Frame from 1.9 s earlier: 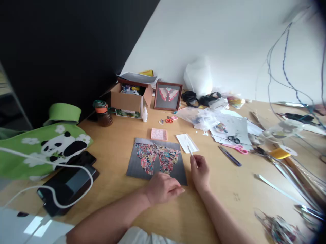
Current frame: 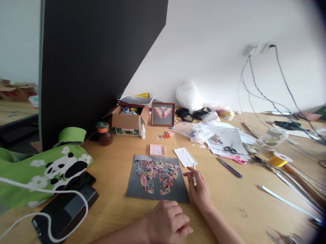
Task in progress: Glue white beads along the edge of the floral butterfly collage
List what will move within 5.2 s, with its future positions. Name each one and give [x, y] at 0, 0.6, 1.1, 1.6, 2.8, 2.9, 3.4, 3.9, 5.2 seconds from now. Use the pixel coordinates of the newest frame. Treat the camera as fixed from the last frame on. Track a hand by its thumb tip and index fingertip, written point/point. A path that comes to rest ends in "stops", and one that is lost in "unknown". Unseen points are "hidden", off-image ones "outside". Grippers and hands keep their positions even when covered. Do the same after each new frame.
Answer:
pink square bead tray: [158, 150] [158, 150] [158, 150] [158, 150] [158, 150] [158, 150] [158, 150] [158, 150] [174, 151]
white bead picker pen: [194, 171] [193, 124] [168, 141] [168, 142] [189, 142] [189, 142] [169, 143] [167, 146] [183, 149]
left hand: [190, 231]/[186, 226] outside/[188, 239] [189, 231]/[180, 225] [191, 228]/[184, 219] [183, 209]/[181, 198] [180, 201]/[177, 190] [158, 174]/[153, 167] [159, 177]/[154, 169] [157, 175]/[154, 168]
right hand: [189, 175]/[187, 168] [201, 123]/[192, 122] [164, 140]/[166, 145] [165, 144]/[164, 146] [188, 160]/[184, 147] [188, 158]/[184, 146] [164, 141]/[165, 147] [166, 147]/[166, 147] [185, 153]/[186, 157]

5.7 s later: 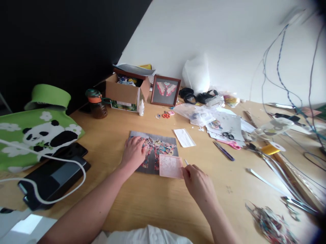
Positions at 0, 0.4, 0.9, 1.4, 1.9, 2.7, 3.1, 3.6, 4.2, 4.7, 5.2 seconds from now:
pink square bead tray: [171, 166] [155, 169] [152, 169] [155, 173] [152, 182] [150, 189] stops
white bead picker pen: [186, 163] [171, 165] [167, 165] [172, 170] [169, 177] [167, 182] [181, 168] [159, 175] stops
left hand: [144, 146]/[145, 141] [140, 142]/[141, 134] [141, 142]/[142, 135] [143, 144]/[144, 138] [144, 144]/[145, 138] [144, 145]/[146, 139] [146, 147]/[149, 141] [149, 152]/[152, 144] [149, 153]/[152, 145] [148, 152]/[152, 145] [145, 149]/[149, 142]
right hand: [185, 169]/[186, 177] [168, 171]/[169, 179] [165, 172]/[165, 180] [171, 177]/[170, 186] [169, 185]/[167, 195] [166, 193]/[165, 203] [178, 174]/[174, 166] [161, 174]/[157, 177] [160, 174]/[157, 177] [160, 174]/[156, 177] [159, 175]/[156, 181]

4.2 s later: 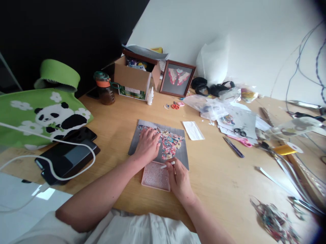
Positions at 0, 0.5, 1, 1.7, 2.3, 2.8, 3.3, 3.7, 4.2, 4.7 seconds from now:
white bead picker pen: [168, 165] [167, 165] [167, 165] [175, 129] [173, 130] [175, 130] [175, 132] [179, 130] [188, 127] [183, 128]
left hand: [157, 143]/[161, 135] [157, 142]/[161, 135] [153, 139]/[158, 132] [150, 137]/[156, 131] [152, 137]/[157, 131] [152, 137]/[157, 130] [153, 137]/[157, 131] [152, 137]/[156, 130] [152, 137]/[157, 130] [154, 138]/[159, 133]
right hand: [169, 164]/[166, 167] [169, 164]/[165, 167] [168, 165]/[165, 170] [180, 124]/[173, 131] [174, 127]/[171, 134] [175, 128]/[175, 136] [176, 128]/[172, 134] [177, 128]/[174, 133] [187, 125]/[184, 131] [181, 126]/[179, 132]

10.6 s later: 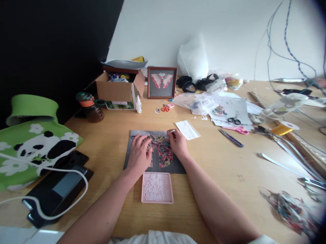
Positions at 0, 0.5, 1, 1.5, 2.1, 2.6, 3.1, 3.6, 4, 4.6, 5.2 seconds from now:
right hand: [169, 132]/[167, 134] [169, 132]/[167, 135] [169, 132]/[168, 135] [169, 132]/[168, 134] [169, 132]/[167, 134] [169, 132]/[167, 135] [169, 132]/[168, 135] [169, 125]/[170, 130] [168, 128]/[170, 133] stops

